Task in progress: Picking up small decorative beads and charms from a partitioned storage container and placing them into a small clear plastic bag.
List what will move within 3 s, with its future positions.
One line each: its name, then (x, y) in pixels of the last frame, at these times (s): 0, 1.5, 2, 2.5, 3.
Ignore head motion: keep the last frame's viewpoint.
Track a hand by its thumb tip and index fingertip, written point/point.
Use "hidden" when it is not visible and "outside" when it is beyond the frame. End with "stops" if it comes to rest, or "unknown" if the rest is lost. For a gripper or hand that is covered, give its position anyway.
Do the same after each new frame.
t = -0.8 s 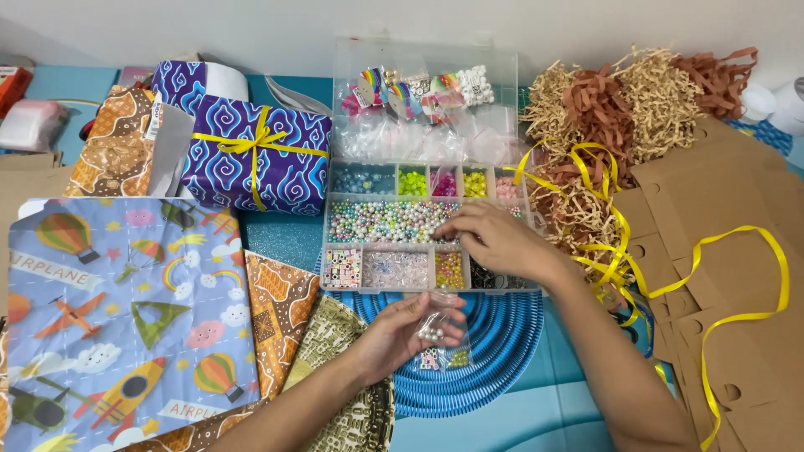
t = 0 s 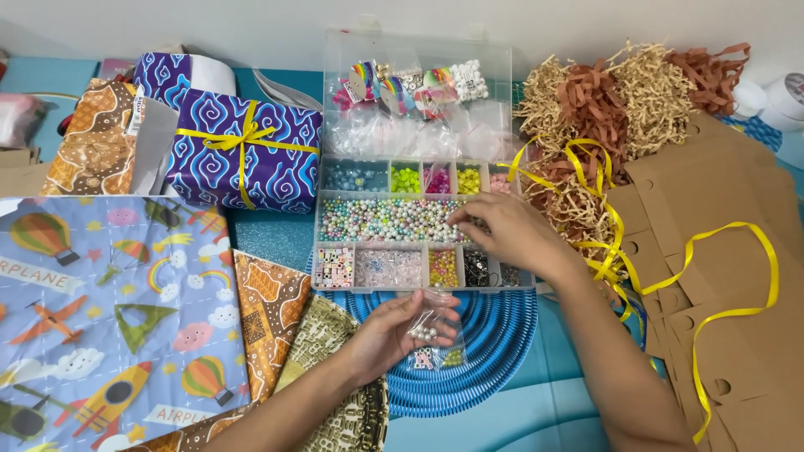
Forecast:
right hand: (459, 230)/(450, 224) (443, 267)/(438, 265) (455, 227)/(450, 211) (450, 229)/(447, 212) (454, 228)/(453, 219)

